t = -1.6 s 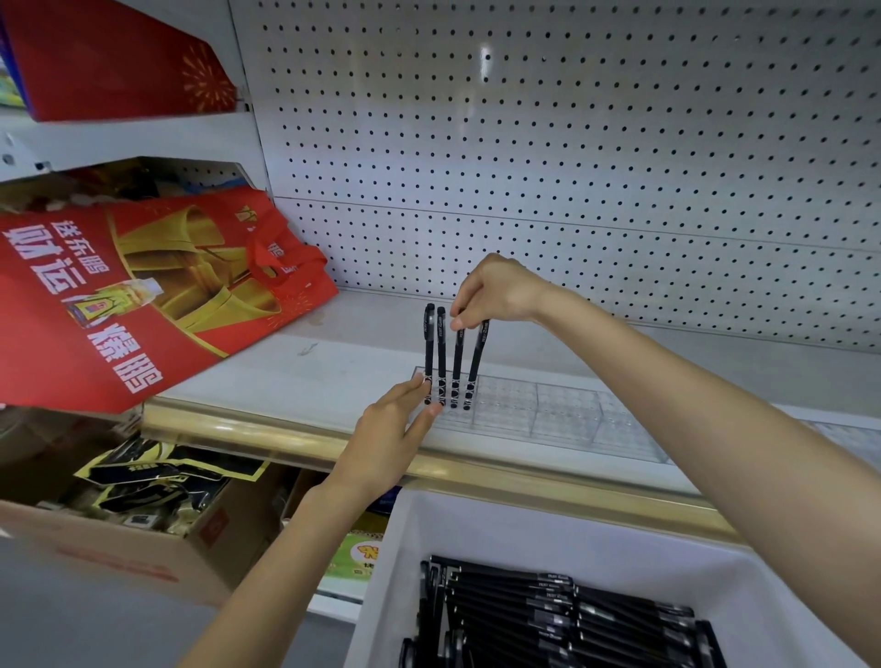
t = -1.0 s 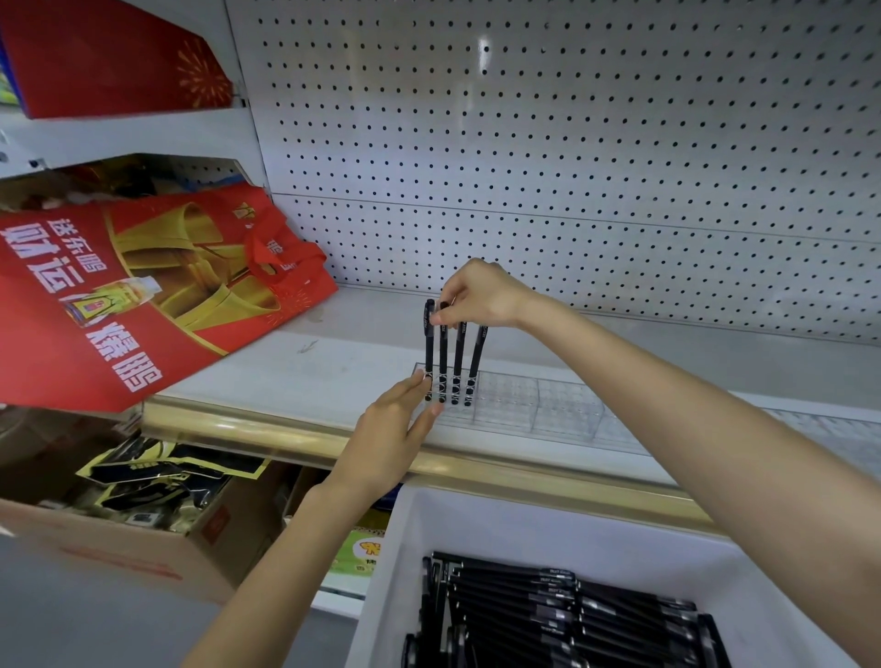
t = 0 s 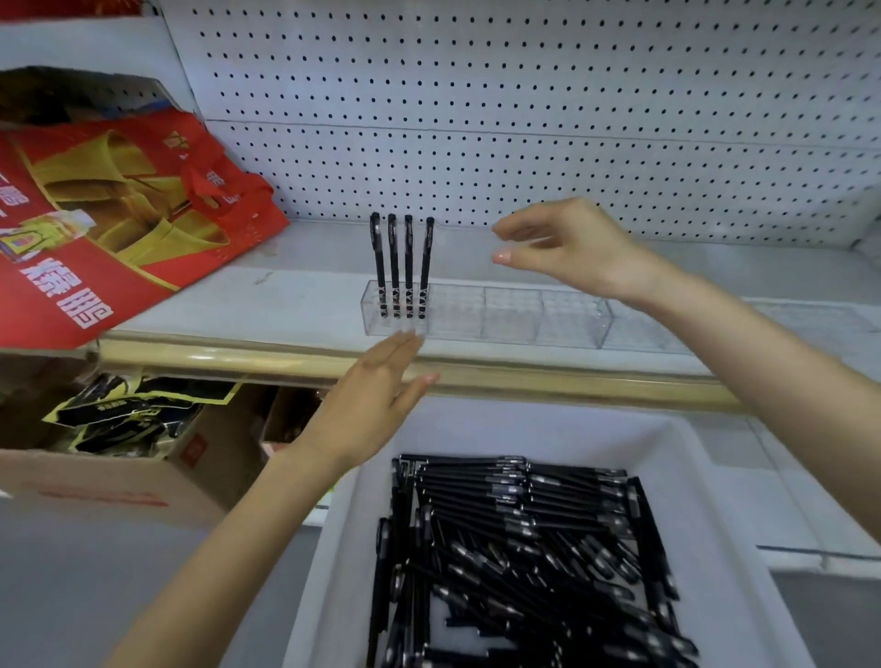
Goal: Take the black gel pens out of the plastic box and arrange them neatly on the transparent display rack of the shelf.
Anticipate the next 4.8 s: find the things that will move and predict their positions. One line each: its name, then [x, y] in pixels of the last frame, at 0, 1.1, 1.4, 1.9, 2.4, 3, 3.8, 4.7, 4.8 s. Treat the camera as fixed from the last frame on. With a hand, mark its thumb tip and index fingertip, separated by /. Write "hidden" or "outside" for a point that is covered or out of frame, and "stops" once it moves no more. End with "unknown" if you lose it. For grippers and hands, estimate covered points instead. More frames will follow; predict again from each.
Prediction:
black gel pen: hidden hidden hidden hidden [547, 568] [490, 446] [534, 409] [493, 333] [489, 334]
black gel pen: hidden hidden hidden hidden [583, 520] [590, 424] [605, 314] [571, 262] [570, 254]
left hand: [433, 371]/[423, 326] [530, 593]/[527, 568] [531, 597]/[530, 586] [523, 589]/[528, 584] [491, 553]/[500, 555] [441, 486]/[453, 484] [516, 431]/[527, 430] [505, 313]/[499, 242] [499, 302]/[499, 244]
right hand: [492, 258]/[492, 234] [574, 606]/[571, 591] [573, 604]/[572, 596] [570, 599]/[566, 591] [594, 523]/[592, 532] [599, 436]/[587, 437] [566, 348]/[561, 359] [596, 276]/[583, 268] [596, 262]/[591, 259]

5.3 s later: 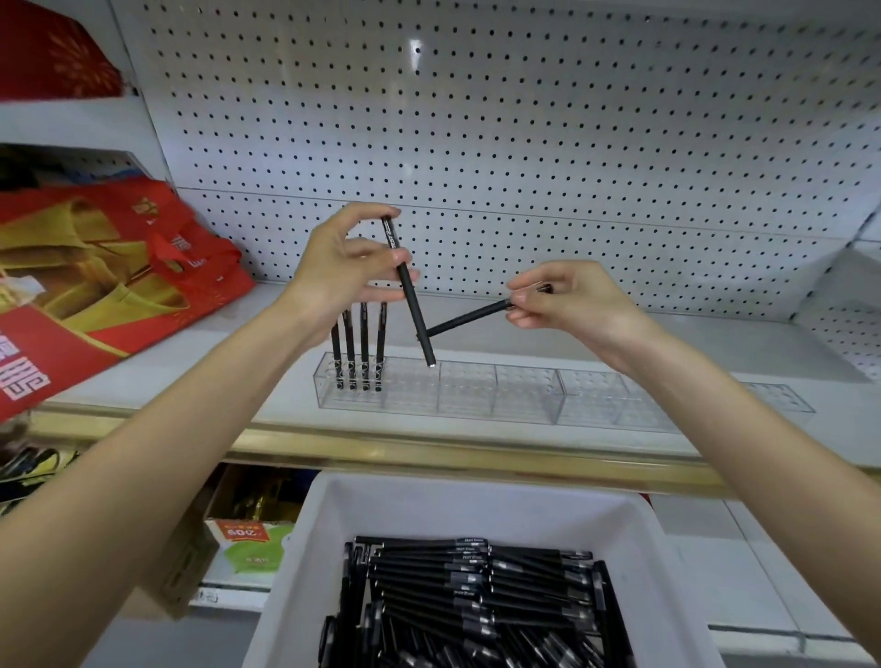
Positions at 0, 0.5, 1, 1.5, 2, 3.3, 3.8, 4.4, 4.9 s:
black gel pen: [409, 291] [397, 291] [398, 303] [396, 306] [394, 329] [392, 342] stops
black gel pen: [482, 313] [468, 305] [428, 311] [412, 330] [409, 344] stops
black gel pen: hidden hidden hidden hidden hidden hidden hidden [510, 616] [488, 568]
black gel pen: hidden hidden hidden hidden hidden hidden hidden [440, 604] [443, 561]
left hand: [405, 250]/[402, 215] [405, 265]/[400, 247] [409, 277]/[401, 267] [407, 283]/[401, 276] [409, 313]/[402, 303] [398, 373]/[403, 332] [446, 609]/[453, 562] [432, 621]/[429, 593] [425, 578]/[416, 577]
right hand: [515, 298]/[512, 287] [479, 286]/[483, 277] [434, 287]/[437, 278] [408, 308]/[412, 299] [400, 326]/[405, 310] [460, 384]/[458, 357] [518, 630]/[510, 591] [524, 636]/[529, 615] [507, 562]/[501, 577]

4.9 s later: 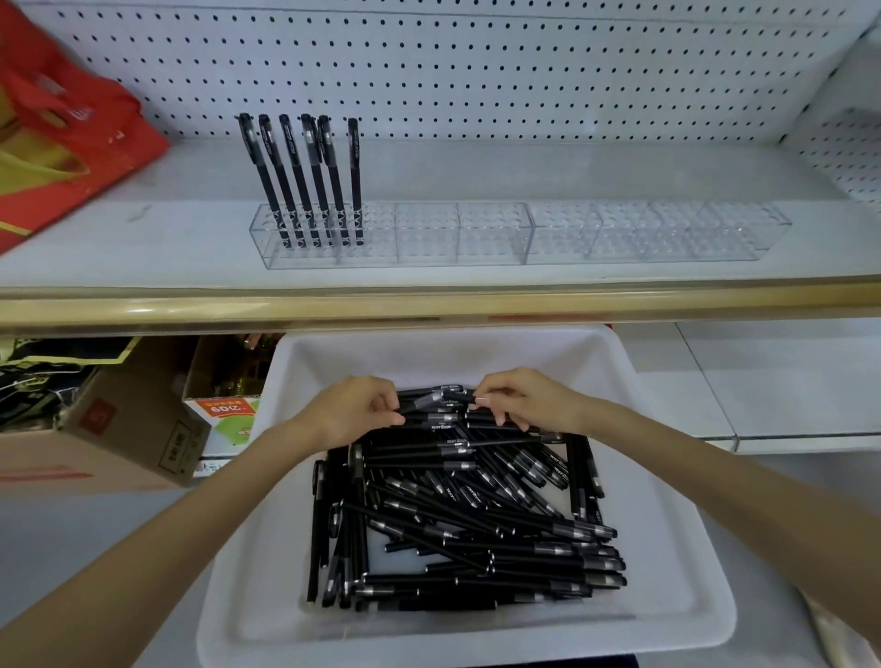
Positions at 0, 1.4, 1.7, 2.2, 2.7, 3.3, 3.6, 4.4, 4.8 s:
black gel pen: [461, 404] [447, 268] [446, 253] [431, 255] [429, 237] [415, 124] [382, 135] [366, 183] [368, 182]
black gel pen: [418, 402] [374, 294] [387, 261] [410, 264] [407, 246] [315, 149] [302, 190] [298, 195] [298, 201]
left hand: [402, 419]/[393, 418] [379, 298]/[388, 301] [386, 260]/[403, 264] [415, 264]/[422, 265] [424, 220]/[422, 219] [327, 117]/[322, 107] [309, 164]/[303, 156] [307, 175]/[305, 167] [308, 183]/[304, 181]
right hand: [479, 396]/[474, 409] [483, 252]/[474, 239] [463, 212]/[446, 200] [426, 205]/[420, 211] [423, 184]/[420, 197] [423, 94]/[425, 85] [373, 105]/[381, 101] [354, 162]/[372, 155] [352, 165]/[367, 155]

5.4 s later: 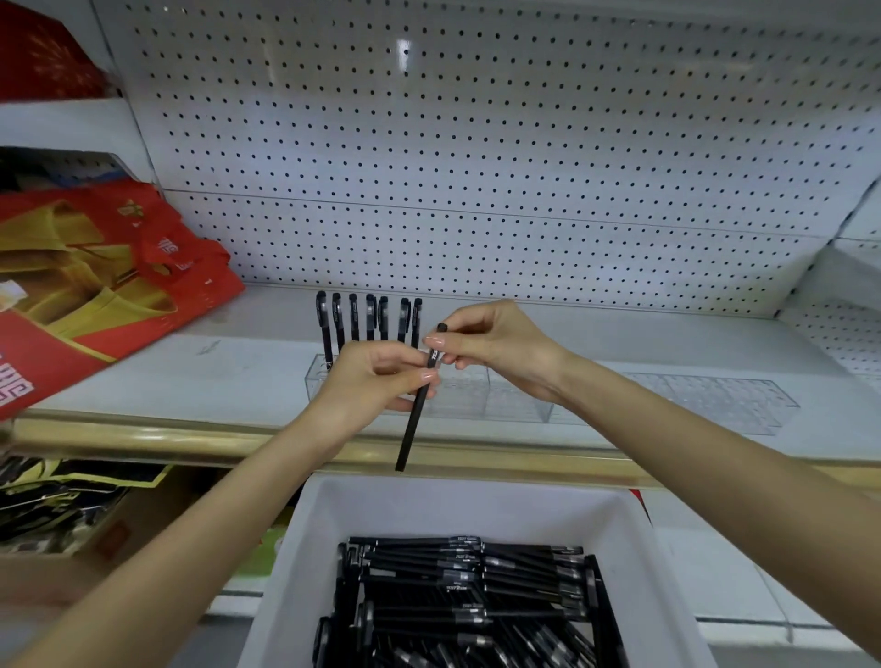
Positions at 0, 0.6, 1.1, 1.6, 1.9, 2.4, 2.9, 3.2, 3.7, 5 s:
black gel pen: [420, 397] [446, 343] [442, 317] [435, 337] [429, 338] [424, 346] stops
black gel pen: hidden hidden hidden hidden hidden hidden hidden hidden [427, 619] [475, 314]
left hand: [432, 372]/[436, 367] [412, 389]/[415, 379] [415, 426]/[393, 370] [414, 432]/[393, 371] [416, 433]/[392, 371] [416, 427]/[391, 368] [367, 589]/[347, 519] [345, 666]/[331, 583] [337, 641]/[338, 571] [436, 415]/[409, 367]
right hand: [431, 343]/[429, 347] [456, 309]/[453, 316] [446, 298]/[448, 300] [434, 325]/[441, 324] [423, 326]/[433, 327] [433, 352]/[442, 340] [460, 603]/[457, 572] [426, 661]/[431, 607] [438, 634]/[442, 626] [477, 305]/[490, 308]

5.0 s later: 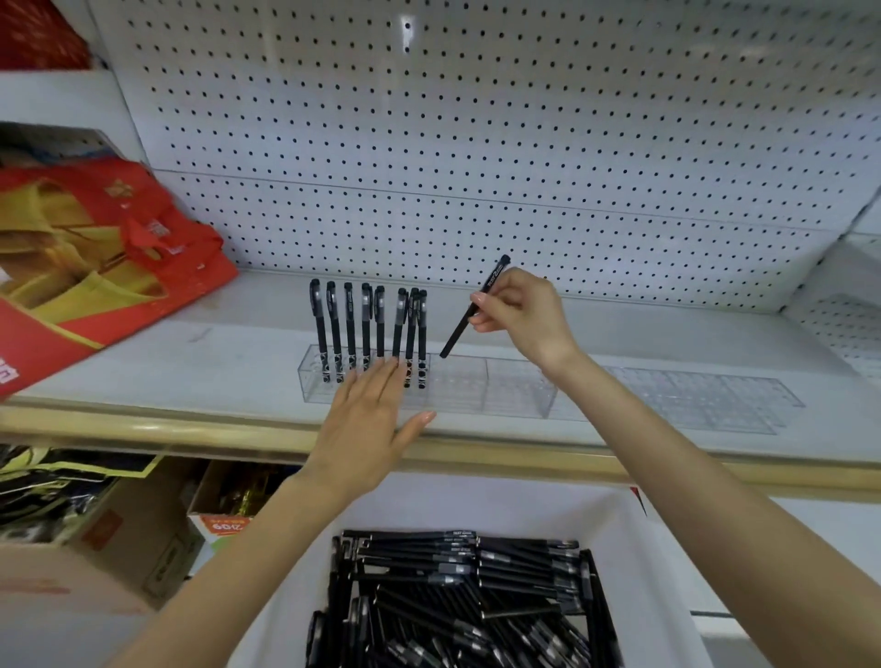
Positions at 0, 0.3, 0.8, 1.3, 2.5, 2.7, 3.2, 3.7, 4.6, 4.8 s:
black gel pen: [475, 306] [452, 318] [437, 341] stops
black gel pen: hidden hidden hidden hidden [435, 508] [476, 433] [488, 309] [455, 339] stops
left hand: [432, 410]/[406, 358] [431, 413]/[405, 356] [434, 409]/[405, 356] [314, 555]/[286, 490] [408, 524]/[402, 468] [446, 450]/[446, 448] [446, 400]/[427, 373] [446, 408]/[421, 382] [368, 556]/[353, 467] [358, 586]/[336, 492]
right hand: [477, 296]/[490, 300] [450, 311]/[460, 311] [435, 345]/[445, 341] [417, 588]/[420, 564] [452, 505]/[441, 499] [482, 425]/[486, 422] [490, 298]/[490, 300] [449, 330]/[460, 337] [431, 532]/[429, 501] [414, 612]/[418, 558]

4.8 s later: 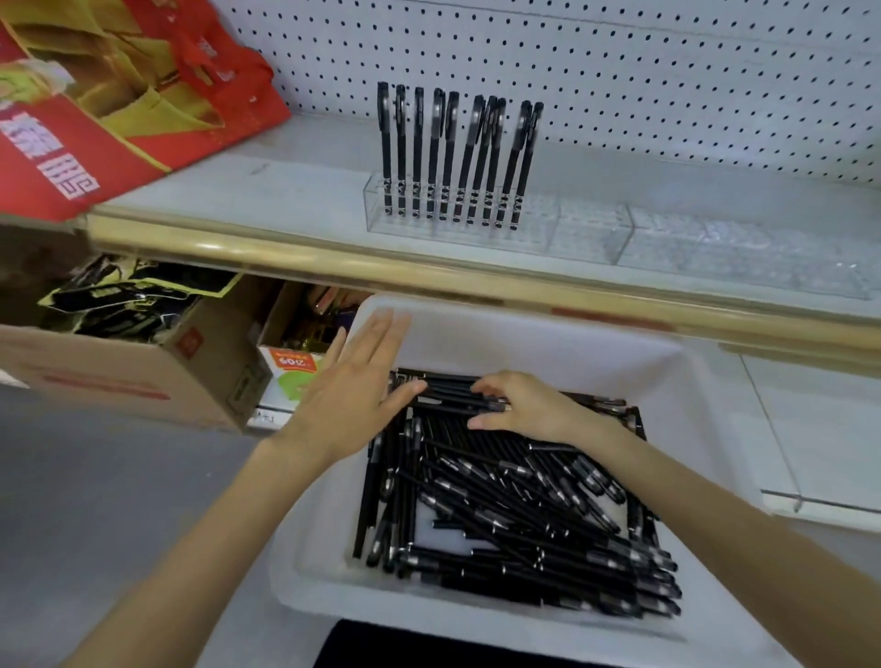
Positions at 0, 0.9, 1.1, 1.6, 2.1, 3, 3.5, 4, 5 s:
black gel pen: hidden [469, 399] [490, 369] [613, 161] [587, 127] [543, 171] stops
black gel pen: hidden hidden hidden hidden hidden hidden hidden [476, 414] [518, 371]
left hand: [426, 381]/[403, 308] [438, 349]/[414, 291] [444, 309]/[437, 264] [520, 218]/[522, 176] [534, 230]/[532, 191] [532, 248]/[528, 189] [465, 358]/[466, 291] [455, 372]/[441, 308] [474, 357]/[482, 330]
right hand: [468, 425]/[470, 389] [473, 407]/[484, 407] [495, 371]/[500, 365] [626, 134]/[614, 137] [590, 93]/[586, 108] [548, 170]/[559, 174] [492, 403]/[491, 389] [462, 441]/[475, 401] [524, 372]/[532, 358]

